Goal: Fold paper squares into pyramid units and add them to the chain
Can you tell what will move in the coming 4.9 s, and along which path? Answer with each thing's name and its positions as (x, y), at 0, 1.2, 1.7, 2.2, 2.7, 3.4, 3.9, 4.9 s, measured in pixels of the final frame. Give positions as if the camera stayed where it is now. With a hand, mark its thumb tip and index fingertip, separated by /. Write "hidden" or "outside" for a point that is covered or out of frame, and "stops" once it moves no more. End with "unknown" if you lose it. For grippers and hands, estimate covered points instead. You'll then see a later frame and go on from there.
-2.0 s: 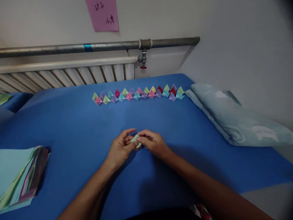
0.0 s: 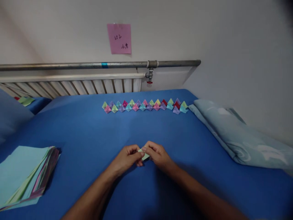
left hand: (147, 152)/(142, 157) (138, 154)/(139, 155) (137, 160)/(141, 160) (139, 158)/(139, 157) (138, 155)/(138, 158) (137, 152)/(135, 156) (137, 153)/(140, 151) (135, 163)/(140, 154)
right hand: (142, 147)/(146, 154) (144, 154)/(140, 157) (146, 161)/(141, 158) (145, 157)/(142, 159) (144, 154)/(143, 158) (143, 152)/(144, 155) (142, 151)/(146, 153) (145, 153)/(146, 154)

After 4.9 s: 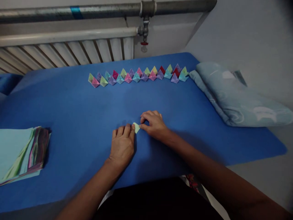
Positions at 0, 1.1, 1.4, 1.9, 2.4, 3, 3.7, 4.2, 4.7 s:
light green folded origami paper: (136, 128) (134, 128) (133, 129) (134, 130) (136, 127) (138, 130) (137, 125) (137, 118) (138, 126)
left hand: (130, 133)/(134, 125) (127, 135)/(131, 128) (127, 134)/(131, 127) (126, 136)/(131, 129) (131, 125)/(131, 128) (135, 131)/(137, 126) (138, 123)/(137, 119) (135, 119)/(134, 117) (135, 128)/(137, 129)
right hand: (141, 124)/(141, 124) (133, 125)/(134, 124) (133, 125)/(133, 124) (132, 126)/(132, 123) (141, 120)/(144, 118) (141, 120)/(142, 118) (135, 124)/(137, 126) (136, 120)/(137, 121) (141, 126)/(138, 126)

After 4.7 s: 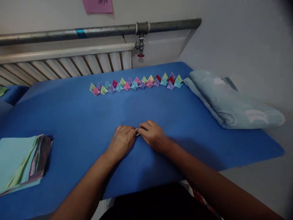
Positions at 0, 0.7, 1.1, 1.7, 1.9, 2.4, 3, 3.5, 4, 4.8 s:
right hand: (140, 132)/(137, 133) (141, 137)/(138, 134) (142, 134)/(139, 134) (142, 132)/(141, 133) (144, 131)/(141, 133) (142, 130)/(143, 133) (141, 130)/(141, 132) (141, 129)/(141, 132) (142, 129)/(142, 131) (138, 132)/(138, 131)

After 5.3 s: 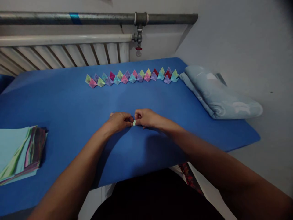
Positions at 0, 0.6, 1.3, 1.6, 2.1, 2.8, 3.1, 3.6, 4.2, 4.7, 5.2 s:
right hand: (137, 123)/(136, 121) (137, 124)/(136, 120) (137, 123)/(137, 120) (136, 124)/(137, 121) (140, 124)/(139, 121) (137, 123)/(140, 122) (138, 123)/(140, 122) (140, 119)/(141, 117) (140, 120)/(139, 119) (139, 122)/(137, 123) (140, 122)/(139, 124)

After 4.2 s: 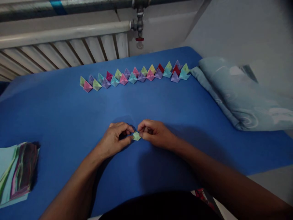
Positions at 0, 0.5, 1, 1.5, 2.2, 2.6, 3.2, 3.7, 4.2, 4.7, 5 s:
light green folded origami paper: (136, 136) (138, 139) (138, 140) (137, 136) (136, 134) (135, 135) (134, 131) (132, 132) (135, 136) (137, 137) (129, 128)
left hand: (133, 136)/(134, 134) (137, 137)/(134, 139) (136, 135)/(135, 138) (131, 133)/(133, 136) (131, 131)/(131, 134) (129, 133)/(131, 133) (133, 132)/(132, 129) (128, 129)/(131, 126) (133, 132)/(134, 133) (135, 131)/(135, 133) (127, 127)/(127, 118)
right hand: (141, 134)/(140, 134) (140, 137)/(138, 138) (141, 137)/(140, 139) (144, 134)/(143, 136) (145, 133)/(144, 136) (146, 133)/(145, 136) (144, 133)/(143, 137) (138, 133)/(140, 134) (138, 132)/(133, 133) (138, 130)/(138, 134) (136, 137)/(135, 131)

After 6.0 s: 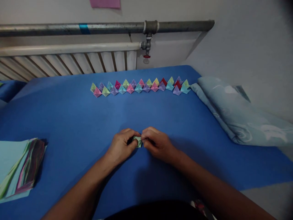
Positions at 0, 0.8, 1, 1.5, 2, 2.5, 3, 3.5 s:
left hand: (137, 139)/(141, 138) (135, 135)/(137, 138) (138, 136)/(139, 138) (137, 136)/(138, 139) (138, 135)/(137, 139) (130, 135)/(133, 134) (131, 143)/(141, 142) (133, 144)/(140, 144)
right hand: (145, 139)/(143, 142) (144, 136)/(140, 138) (142, 137)/(138, 140) (142, 136)/(138, 138) (142, 135)/(139, 138) (143, 135)/(142, 137) (151, 139)/(142, 140) (150, 140)/(141, 142)

